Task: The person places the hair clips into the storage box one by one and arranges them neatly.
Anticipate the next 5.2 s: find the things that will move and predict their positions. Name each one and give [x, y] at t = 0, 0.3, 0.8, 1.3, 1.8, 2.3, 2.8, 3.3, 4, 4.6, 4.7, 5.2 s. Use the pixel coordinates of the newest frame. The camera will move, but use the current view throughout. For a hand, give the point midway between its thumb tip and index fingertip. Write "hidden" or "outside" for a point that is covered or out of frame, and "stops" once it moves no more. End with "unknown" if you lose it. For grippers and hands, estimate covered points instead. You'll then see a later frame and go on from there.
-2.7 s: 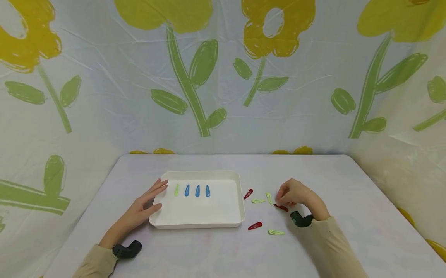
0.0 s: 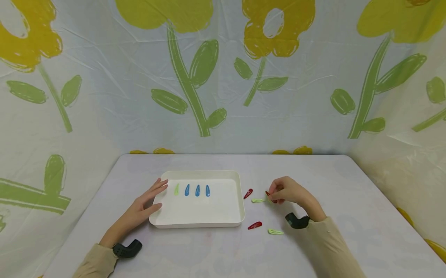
red hair clip: [270, 196] [266, 193] [260, 186] [253, 177] [245, 171] [233, 169] [224, 170] [218, 174] [216, 181] [217, 188] stops
right hand: [271, 198] [267, 194] [260, 186] [254, 177] [245, 171] [233, 168] [225, 169] [220, 173] [217, 181] [218, 187] stops

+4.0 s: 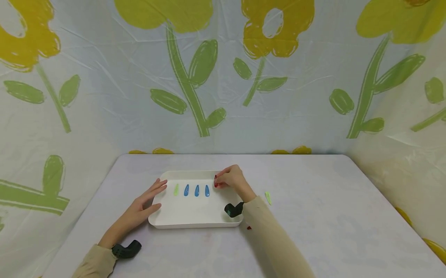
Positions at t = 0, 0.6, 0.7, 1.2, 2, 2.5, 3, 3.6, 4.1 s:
right hand: [217, 181] [218, 188] [218, 188] [219, 190] [218, 190] [218, 188] [221, 183] [233, 178] [247, 176]

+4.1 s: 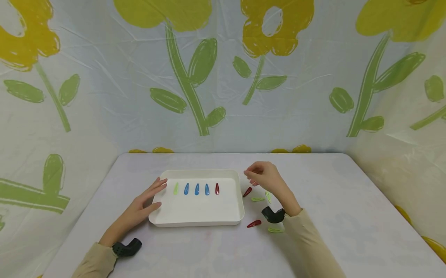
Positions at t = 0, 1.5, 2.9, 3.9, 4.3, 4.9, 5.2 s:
red hair clip: [247, 192] [246, 192] [247, 190] [247, 191] [247, 186] [246, 182] [245, 179]
right hand: [246, 174] [249, 190] [253, 192] [250, 193] [249, 188] [246, 181] [245, 179]

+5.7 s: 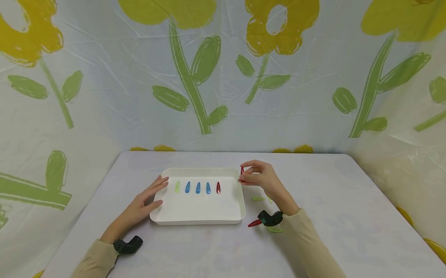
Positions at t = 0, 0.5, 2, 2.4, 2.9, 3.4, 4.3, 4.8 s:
red hair clip: [242, 174] [235, 169] [193, 163] [182, 166] [175, 178] [174, 193] [173, 204] [174, 204]
right hand: [243, 173] [235, 168] [192, 160] [182, 162] [176, 175] [173, 191] [173, 203] [174, 201]

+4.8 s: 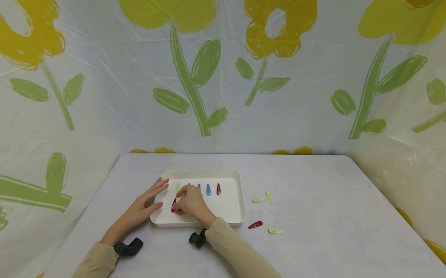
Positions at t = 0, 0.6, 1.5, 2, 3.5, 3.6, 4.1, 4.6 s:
red hair clip: [256, 225] [256, 225] [256, 225] [256, 225] [253, 225] [253, 225] [255, 223] [254, 212]
right hand: [174, 203] [175, 200] [189, 199] [218, 202] [255, 226] [256, 227] [257, 223] [256, 213]

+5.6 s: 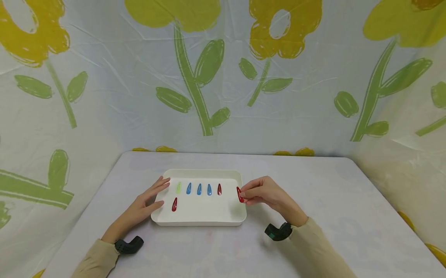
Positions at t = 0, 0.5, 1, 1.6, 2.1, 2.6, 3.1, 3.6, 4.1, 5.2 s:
red hair clip: [240, 195] [225, 181] [205, 178] [187, 186] [186, 199] [187, 205] stops
right hand: [242, 195] [227, 182] [206, 179] [188, 187] [187, 198] [187, 206] [187, 206] [187, 207] [187, 207] [203, 192]

